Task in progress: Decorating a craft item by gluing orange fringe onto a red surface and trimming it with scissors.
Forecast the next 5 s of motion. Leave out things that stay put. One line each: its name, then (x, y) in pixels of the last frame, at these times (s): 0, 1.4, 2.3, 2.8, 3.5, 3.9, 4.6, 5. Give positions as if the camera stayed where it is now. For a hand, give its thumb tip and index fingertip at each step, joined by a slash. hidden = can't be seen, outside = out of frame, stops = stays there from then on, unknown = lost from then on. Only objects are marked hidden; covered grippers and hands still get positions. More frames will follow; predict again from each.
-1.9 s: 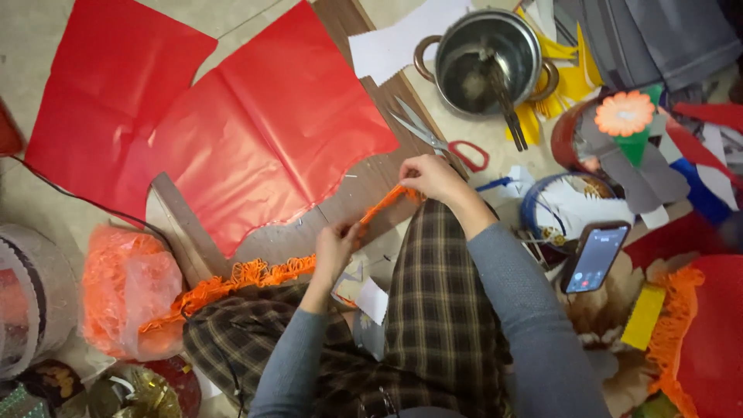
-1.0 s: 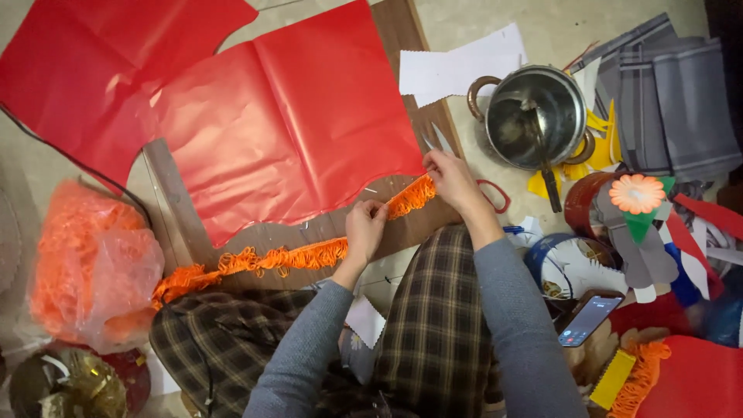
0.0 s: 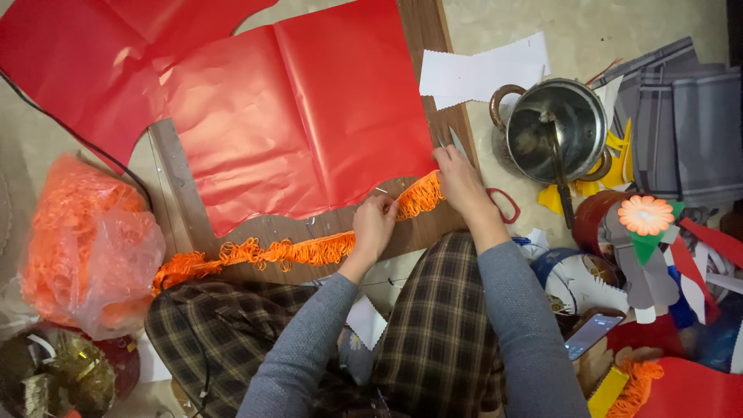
orange fringe strip: (308, 251) (313, 243) (315, 237) (311, 236) (314, 236) (315, 236) (304, 236) (301, 235)
left hand: (396, 205)/(393, 208) (383, 179)/(374, 185) (390, 173)/(376, 175) (367, 193)/(361, 200) (369, 192)/(363, 200) (370, 190)/(360, 199) (349, 198)/(337, 205) (352, 201)/(335, 211)
right hand: (440, 175)/(435, 158) (420, 176)/(425, 171) (411, 187)/(395, 178) (416, 189)/(387, 176) (406, 187)/(387, 174) (393, 194)/(378, 184) (393, 200)/(368, 189) (370, 206)/(352, 196)

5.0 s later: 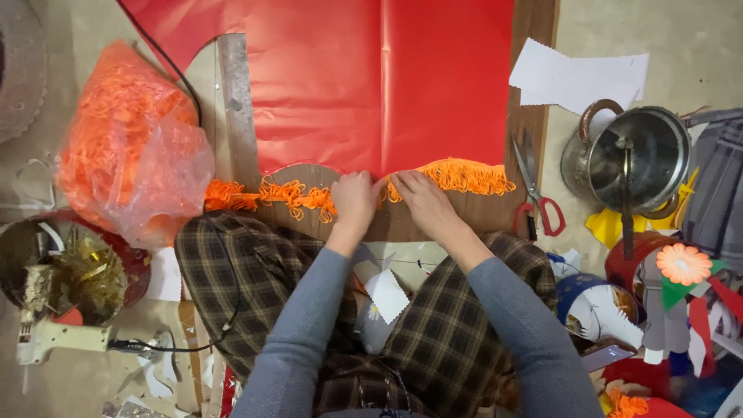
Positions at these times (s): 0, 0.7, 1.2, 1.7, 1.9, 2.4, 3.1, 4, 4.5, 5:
orange fringe strip: (327, 203) (367, 190) (355, 191) (348, 188) (344, 190) (336, 185) (327, 181) (376, 188) stops
left hand: (386, 182)/(365, 187) (357, 177)/(342, 177) (349, 180)/(332, 177) (339, 173)/(326, 170) (340, 172)/(326, 173) (325, 169)/(312, 166) (319, 171)/(308, 170) (295, 175)/(287, 176) (294, 172)/(283, 174) (290, 182)/(287, 180)
right hand: (408, 193)/(391, 178) (405, 197)/(385, 177) (375, 197)/(359, 180) (367, 197)/(352, 179) (357, 194)/(342, 175) (353, 192)/(334, 173) (341, 187)/(326, 166) (337, 185)/(319, 166) (336, 185)/(317, 170) (343, 182)/(324, 158)

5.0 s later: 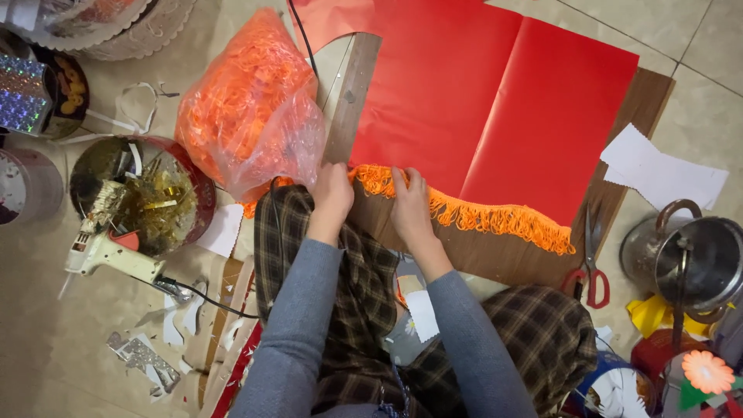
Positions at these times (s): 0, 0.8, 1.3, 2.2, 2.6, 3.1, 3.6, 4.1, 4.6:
orange fringe strip: (437, 207) (437, 204) (437, 204) (437, 204) (437, 204) (437, 204) (423, 186) (417, 186) (426, 197)
cream hot glue gun: (107, 251) (107, 251) (107, 251) (104, 234) outside (471, 276) (498, 251) (482, 207) (489, 201)
left hand: (348, 181)/(345, 178) (343, 221)/(329, 201) (260, 224)/(252, 221) (112, 229)/(120, 217) (91, 259)/(44, 253) (406, 304)/(411, 272) (381, 167)/(381, 157) (387, 174)/(388, 166) (392, 192)/(391, 187)
right hand: (402, 193)/(392, 167) (399, 231)/(396, 216) (420, 272)/(418, 247) (427, 275)/(429, 252) (413, 279)/(411, 254) (426, 276)/(412, 260) (462, 268)/(465, 245) (458, 217)/(452, 216) (468, 214)/(460, 216)

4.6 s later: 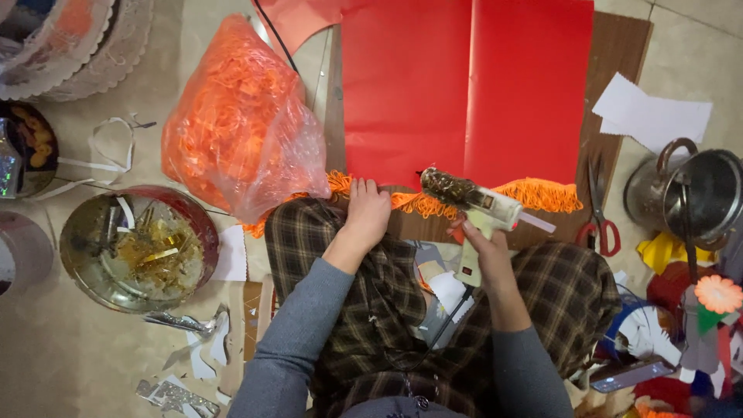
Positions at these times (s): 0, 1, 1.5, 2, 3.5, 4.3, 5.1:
cream hot glue gun: (482, 209) (479, 217) (464, 206) (453, 203) (416, 182) (176, 244) (204, 254)
left hand: (381, 204)/(380, 199) (396, 224)/(395, 226) (397, 226)/(397, 230) (398, 229)/(395, 232) (399, 243)/(395, 239) (388, 216)/(387, 220) (384, 199)/(373, 202)
right hand: (461, 223)/(454, 225) (458, 235)/(458, 249) (447, 231)/(453, 243) (435, 226)/(441, 223) (402, 207)/(409, 207) (157, 282)/(173, 264) (422, 201)/(422, 194)

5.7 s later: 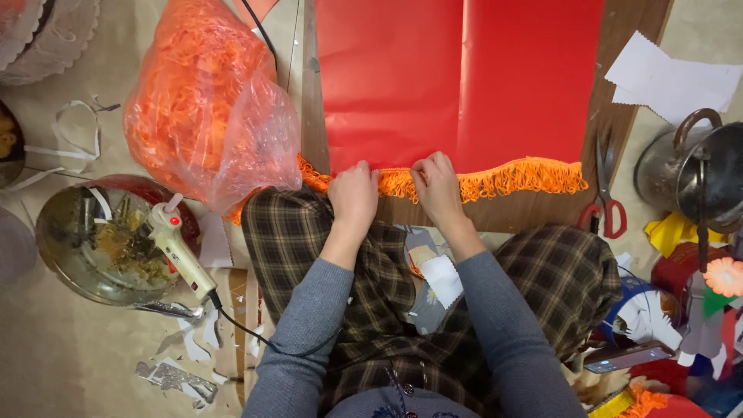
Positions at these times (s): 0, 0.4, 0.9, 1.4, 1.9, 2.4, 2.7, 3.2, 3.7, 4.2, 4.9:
orange fringe strip: (404, 183) (401, 184) (434, 190) (433, 189) (430, 190) (428, 192) (430, 192) (435, 189) (437, 185) stops
left hand: (378, 173)/(365, 177) (376, 171)/(364, 175) (375, 169)/(363, 175) (376, 169)/(365, 173) (362, 175)/(351, 182) (358, 175)/(346, 182) (338, 179)/(337, 180) (323, 178)/(328, 184) (317, 162)/(322, 155) (311, 167)/(312, 172) (317, 152)/(318, 167)
right hand: (412, 175)/(415, 172) (408, 179)/(403, 176) (392, 187)/(385, 172) (391, 188)/(378, 169) (389, 190)/(371, 169) (375, 194)/(361, 173) (374, 191)/(358, 172) (370, 194)/(356, 174) (350, 187)/(340, 171) (350, 188)/(335, 170) (349, 183)/(337, 164)

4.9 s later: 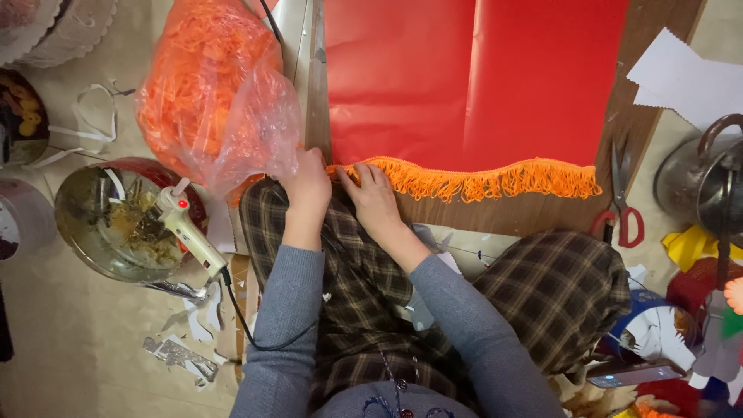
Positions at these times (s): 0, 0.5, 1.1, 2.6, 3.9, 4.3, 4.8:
orange fringe strip: (441, 183) (440, 182) (442, 181) (418, 179) (444, 173) (445, 170) (444, 167)
red-handled scissors: (619, 203) (619, 203) (619, 203) (619, 203) (651, 183) (400, 232) (381, 221)
left hand: (317, 154)/(318, 169) (323, 172)/(325, 168) (320, 142)/(321, 133) (319, 163)/(314, 163) (335, 149)/(328, 149) (329, 158)/(334, 153) (333, 163)/(334, 154)
right hand: (351, 184)/(338, 166) (357, 188)/(339, 175) (360, 187)/(338, 174) (427, 182)/(451, 160) (641, 194)/(670, 184) (404, 237)/(389, 240) (389, 212)/(372, 232)

